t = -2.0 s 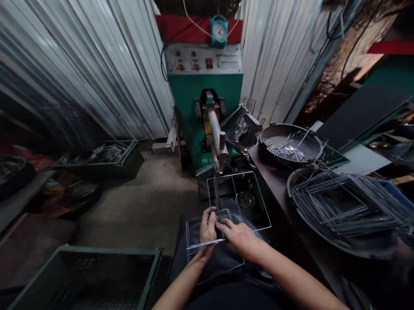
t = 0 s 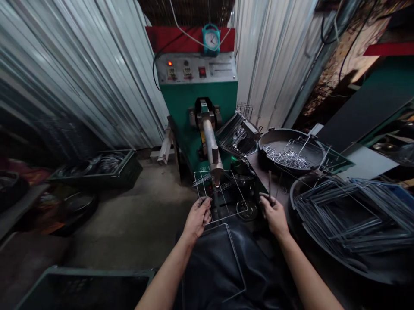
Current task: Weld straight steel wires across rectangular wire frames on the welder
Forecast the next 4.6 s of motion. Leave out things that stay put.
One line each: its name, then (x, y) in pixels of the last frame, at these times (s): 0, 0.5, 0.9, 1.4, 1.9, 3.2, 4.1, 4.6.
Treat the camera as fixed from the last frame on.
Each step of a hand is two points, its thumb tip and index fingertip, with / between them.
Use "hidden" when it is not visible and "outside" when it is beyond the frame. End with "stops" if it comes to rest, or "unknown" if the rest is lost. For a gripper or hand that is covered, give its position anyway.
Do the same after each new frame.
rectangular wire frame with cross wires: (221, 195) (225, 174) (227, 167) (228, 171) (213, 173) (196, 196) (203, 220) (202, 224)
bunch of straight steel wires: (271, 191) (258, 175) (259, 176) (261, 178) (241, 169) (253, 205) (209, 257) (212, 256)
left hand: (211, 199)/(210, 202) (213, 179)/(210, 183) (214, 170)/(210, 175) (215, 173)/(210, 176) (198, 176)/(195, 180) (181, 205)/(180, 203) (182, 232)/(182, 231) (182, 236)/(183, 234)
right hand: (258, 199)/(257, 196) (250, 179)/(249, 178) unknown

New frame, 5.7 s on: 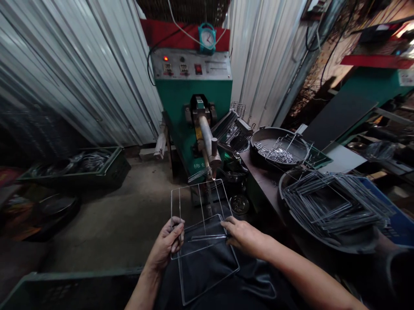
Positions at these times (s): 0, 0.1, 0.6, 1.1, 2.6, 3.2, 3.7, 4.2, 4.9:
rectangular wire frame with cross wires: (201, 215) (201, 216) (201, 216) (201, 187) (204, 182) hidden hidden hidden hidden
rectangular wire frame: (206, 257) (206, 257) (206, 257) (206, 257) (206, 257) (210, 242) (204, 253) (198, 267) (209, 242)
bunch of straight steel wires: (210, 238) (210, 238) (211, 237) (229, 172) hidden (244, 199) hidden hidden (206, 276)
left hand: (183, 224)/(183, 224) (183, 224)/(183, 224) (184, 223)/(184, 224) (185, 192)/(183, 195) (191, 188)/(190, 190) (196, 226)/(197, 225) (191, 234)/(193, 226) (181, 238)/(184, 235) (182, 216)/(185, 221)
right hand: (229, 243)/(218, 224) (229, 243)/(218, 224) (230, 244)/(219, 223) (222, 178)/(222, 180) (220, 174)/(219, 177) (242, 206)/(240, 202) unknown

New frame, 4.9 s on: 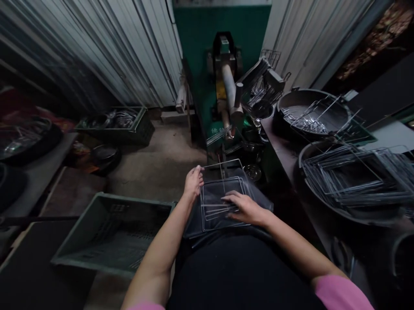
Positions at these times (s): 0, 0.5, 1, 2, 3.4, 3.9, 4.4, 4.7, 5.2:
rectangular wire frame: (224, 188) (245, 175) (249, 171) (262, 156) (247, 150) (233, 143) (242, 155) (241, 164) (239, 162)
bunch of straight steel wires: (220, 209) (215, 208) (219, 205) (226, 183) hidden (269, 170) (224, 184) (224, 194) (224, 191)
left hand: (202, 166)/(204, 171) (216, 152)/(219, 155) (230, 158)/(222, 152) (238, 144)/(232, 143) (226, 151)/(227, 154) (216, 148)/(217, 151) (222, 159)/(224, 163) (222, 166)/(223, 170) (220, 167)/(221, 170)
right hand: (229, 216)/(222, 200) (231, 208)/(221, 193) (233, 207)/(225, 191) (239, 187)/(232, 175) (267, 178)/(262, 174) (274, 179)/(270, 177) (239, 194)/(233, 169) (239, 196)/(231, 178) (238, 195)/(231, 179)

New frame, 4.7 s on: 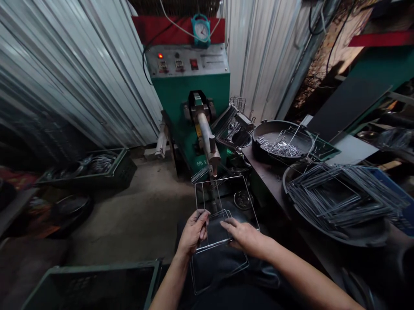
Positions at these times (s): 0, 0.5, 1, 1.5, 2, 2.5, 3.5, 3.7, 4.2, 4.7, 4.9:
rectangular wire frame: (225, 209) (223, 208) (223, 202) (222, 202) (218, 202) (219, 199) (208, 210) (208, 211) (207, 211) stops
bunch of straight steel wires: (213, 245) (213, 241) (213, 231) (213, 230) (263, 209) (260, 203) (217, 237) (216, 237) (216, 236) (215, 233) (215, 230)
left hand: (207, 212)/(208, 214) (205, 212)/(206, 214) (205, 206)/(206, 208) (205, 205)/(206, 207) (202, 204)/(205, 204) (199, 200)/(202, 201) (188, 211)/(191, 211) stops
right hand: (230, 243)/(219, 222) (229, 242)/(219, 224) (228, 233)/(220, 218) (227, 236)/(219, 218) (260, 204)/(258, 201) (256, 207)/(255, 204) (236, 240)/(223, 216) (233, 238)/(223, 219) (233, 238)/(223, 221) (232, 235)/(223, 220) (232, 234)/(222, 219)

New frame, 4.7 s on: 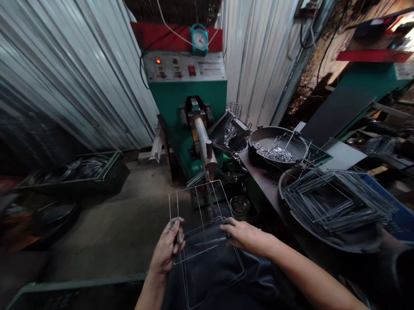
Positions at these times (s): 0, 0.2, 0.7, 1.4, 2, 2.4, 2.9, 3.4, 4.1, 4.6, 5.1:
rectangular wire frame: (200, 219) (200, 217) (200, 215) (194, 176) (194, 171) (203, 169) (210, 166) (222, 166) (226, 163) (217, 188) (203, 189)
left hand: (180, 221)/(183, 221) (180, 221)/(184, 221) (182, 219)/(184, 218) (180, 177)/(179, 179) (177, 172)/(177, 174) (190, 169)/(187, 172) (197, 165)/(194, 168) (211, 165)/(206, 169) unknown
right hand: (228, 245)/(218, 228) (228, 243)/(218, 227) (234, 217)/(233, 203) (210, 173)/(211, 175) (205, 170)/(210, 171) (215, 167)/(221, 170) (220, 164)/(226, 167) (235, 165)/(238, 167) (235, 165)/(239, 167) (232, 189)/(232, 191) (220, 187)/(221, 184)

